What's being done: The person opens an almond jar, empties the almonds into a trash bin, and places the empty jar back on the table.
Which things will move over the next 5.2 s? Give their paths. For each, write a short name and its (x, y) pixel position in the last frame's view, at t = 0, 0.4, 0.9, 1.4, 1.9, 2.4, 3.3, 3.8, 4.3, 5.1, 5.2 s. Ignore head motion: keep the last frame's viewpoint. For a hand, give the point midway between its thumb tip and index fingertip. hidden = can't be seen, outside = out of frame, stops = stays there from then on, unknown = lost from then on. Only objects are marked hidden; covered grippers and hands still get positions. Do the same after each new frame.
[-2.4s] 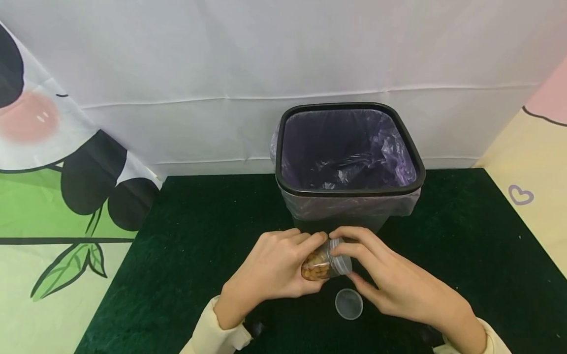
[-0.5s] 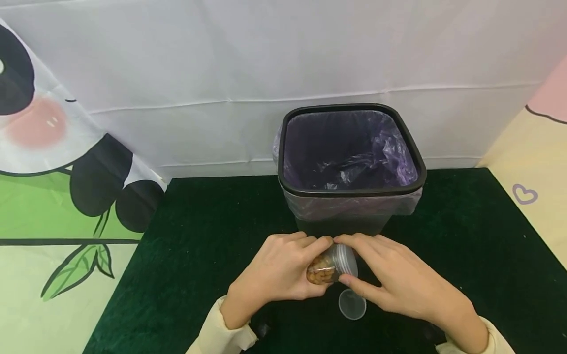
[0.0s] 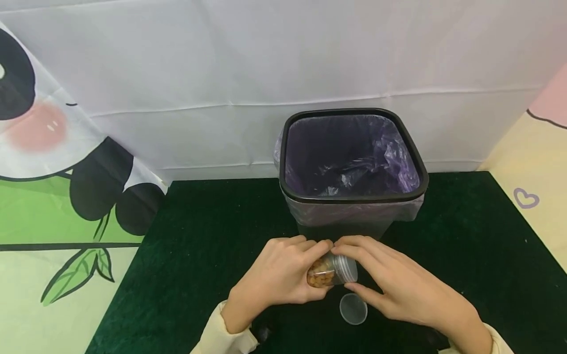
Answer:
clear plastic almond jar: (322, 270) (323, 271) (326, 275) (324, 274) (322, 272) (324, 272) (326, 275) (323, 272) (322, 272) (313, 259) (312, 259)
round translucent plastic lid: (347, 267) (348, 265) (354, 270) (351, 269) (348, 266) (350, 267) (353, 270) (349, 268) (350, 267) (369, 272) (369, 277)
left hand: (321, 266) (322, 268) (325, 271) (323, 268) (321, 268) (323, 268) (324, 272) (322, 267) (322, 267) (312, 254) (310, 252)
right hand: (330, 269) (333, 268) (334, 273) (334, 271) (334, 270) (333, 269) (334, 270) (333, 268) (338, 268) (357, 269) (357, 274)

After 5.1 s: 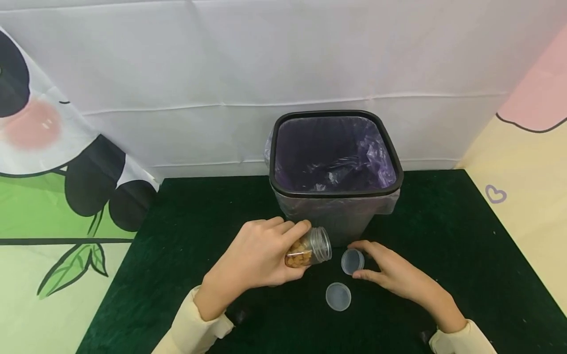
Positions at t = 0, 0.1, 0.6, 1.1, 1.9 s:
clear plastic almond jar: (301, 250) (300, 249) (298, 227) (289, 204) hidden
round translucent plastic lid: (353, 262) (353, 266) (359, 272) stops
left hand: (300, 245) (298, 244) (299, 227) (289, 206) unknown
right hand: (341, 259) (342, 264) (350, 270) (369, 229) unknown

